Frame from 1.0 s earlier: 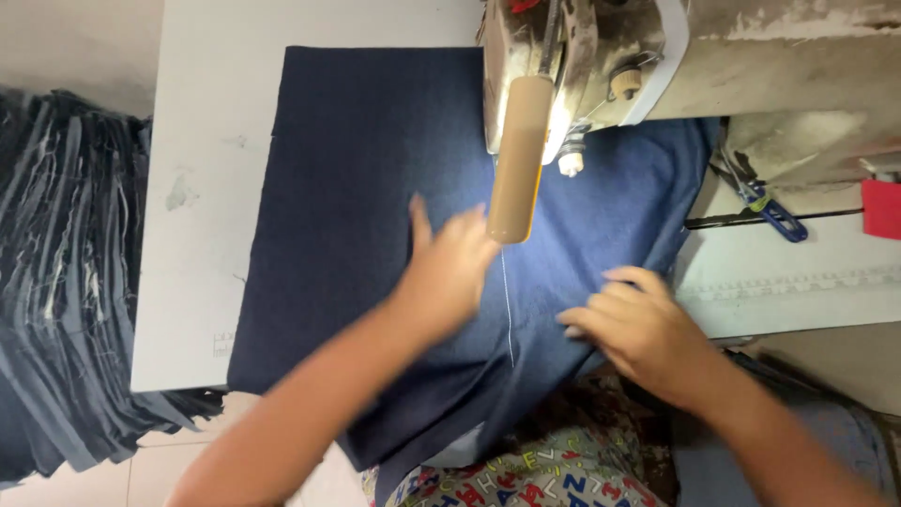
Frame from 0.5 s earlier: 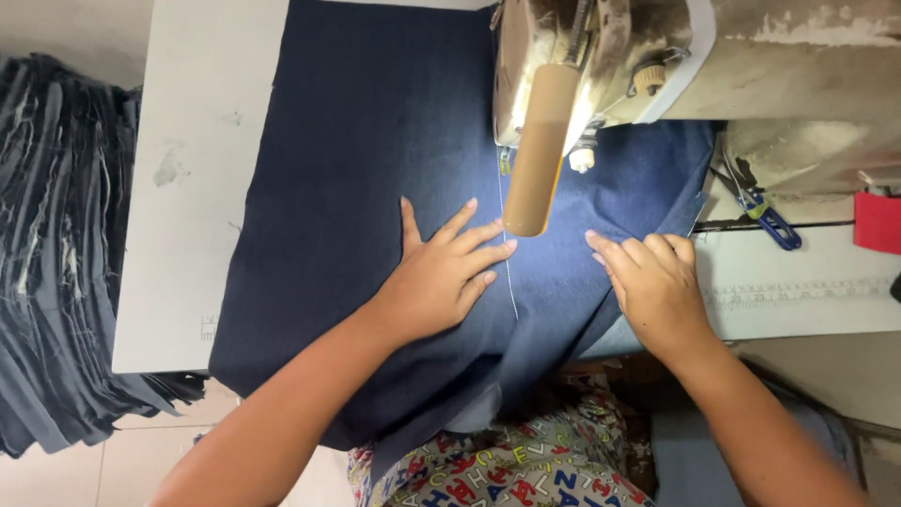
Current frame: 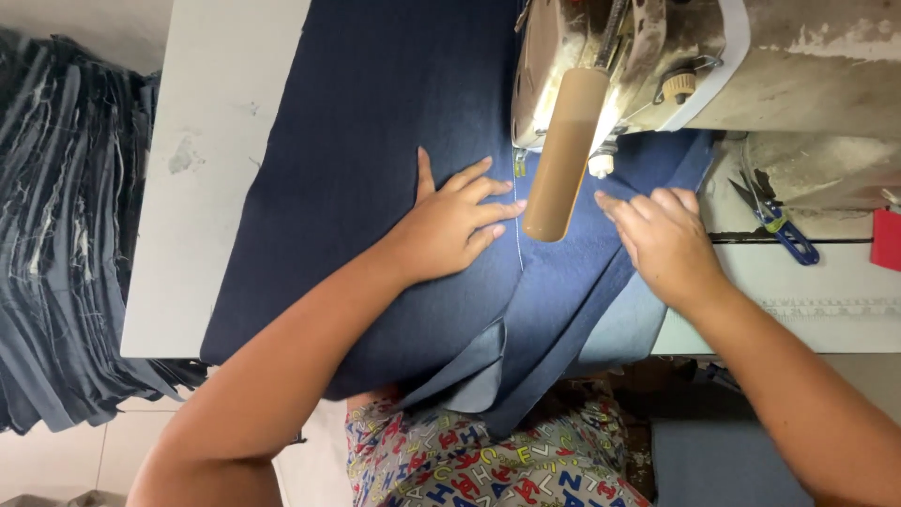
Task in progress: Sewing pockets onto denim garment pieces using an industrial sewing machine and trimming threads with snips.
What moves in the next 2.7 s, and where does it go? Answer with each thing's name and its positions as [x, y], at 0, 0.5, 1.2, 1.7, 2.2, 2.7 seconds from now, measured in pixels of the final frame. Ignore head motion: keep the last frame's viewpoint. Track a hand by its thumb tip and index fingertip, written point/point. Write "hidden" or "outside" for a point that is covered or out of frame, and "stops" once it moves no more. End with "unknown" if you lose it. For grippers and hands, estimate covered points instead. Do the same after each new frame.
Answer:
dark blue denim garment piece: [436, 162] [421, 161] [424, 146] [417, 141] [408, 111] [409, 94]
left hand: [499, 232]/[518, 219] [504, 251]/[523, 215] [493, 236]/[513, 227] [493, 231]/[517, 226] [487, 211]/[503, 211] [489, 193]/[514, 188]
right hand: [611, 221]/[606, 209] [585, 251]/[582, 221] [595, 233]/[580, 203] [583, 233]/[578, 196] [584, 199]/[580, 174] [601, 168]/[599, 137]

